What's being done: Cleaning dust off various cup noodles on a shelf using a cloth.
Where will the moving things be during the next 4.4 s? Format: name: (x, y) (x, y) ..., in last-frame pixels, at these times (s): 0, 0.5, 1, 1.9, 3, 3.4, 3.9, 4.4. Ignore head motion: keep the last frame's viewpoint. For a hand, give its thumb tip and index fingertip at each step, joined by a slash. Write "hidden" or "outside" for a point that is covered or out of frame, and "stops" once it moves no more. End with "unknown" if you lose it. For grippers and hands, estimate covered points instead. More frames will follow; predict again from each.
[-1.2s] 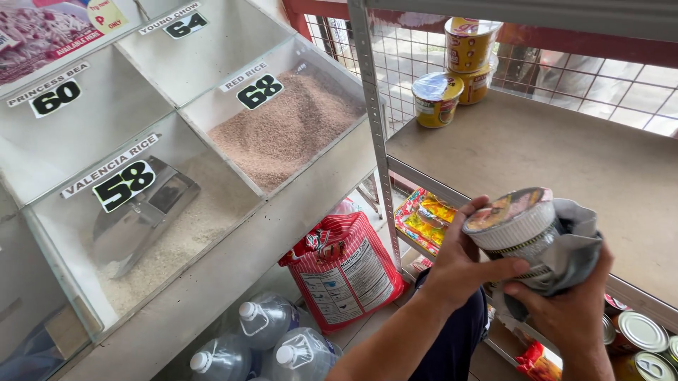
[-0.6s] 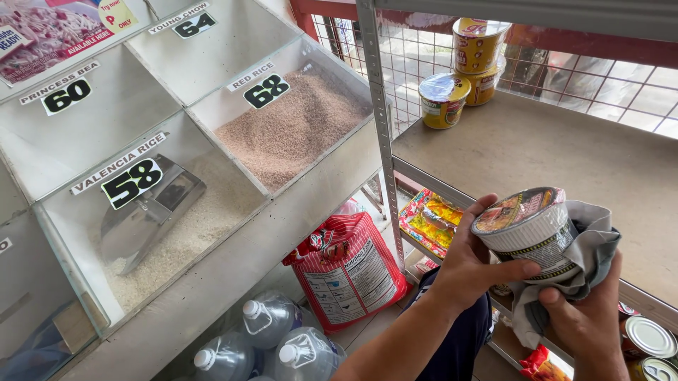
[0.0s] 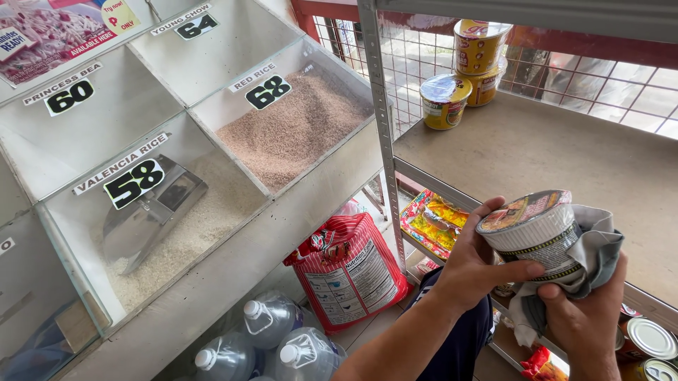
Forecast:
black and white cup noodles: (533, 237) (534, 239) (547, 252) (497, 255) (504, 270) (489, 255) (443, 84) (441, 66)
gray cleaning cloth: (588, 260) (594, 263) (601, 290) (538, 266) (552, 266) (535, 272) (618, 304) (626, 295)
left hand: (529, 273)/(505, 202) (530, 279)/(508, 205) (538, 291)/(518, 212) (507, 266)/(510, 232) (516, 310)/(495, 234) (511, 294)/(483, 221) (466, 102)/(422, 72) (460, 78)/(423, 62)
right hand: (550, 290)/(587, 240) (557, 295)/(590, 238) (569, 299)/(609, 247) (522, 300)/(543, 237) (538, 280)/(531, 241) (544, 283)/(516, 259) (645, 291)/(618, 274) (660, 283)/(636, 287)

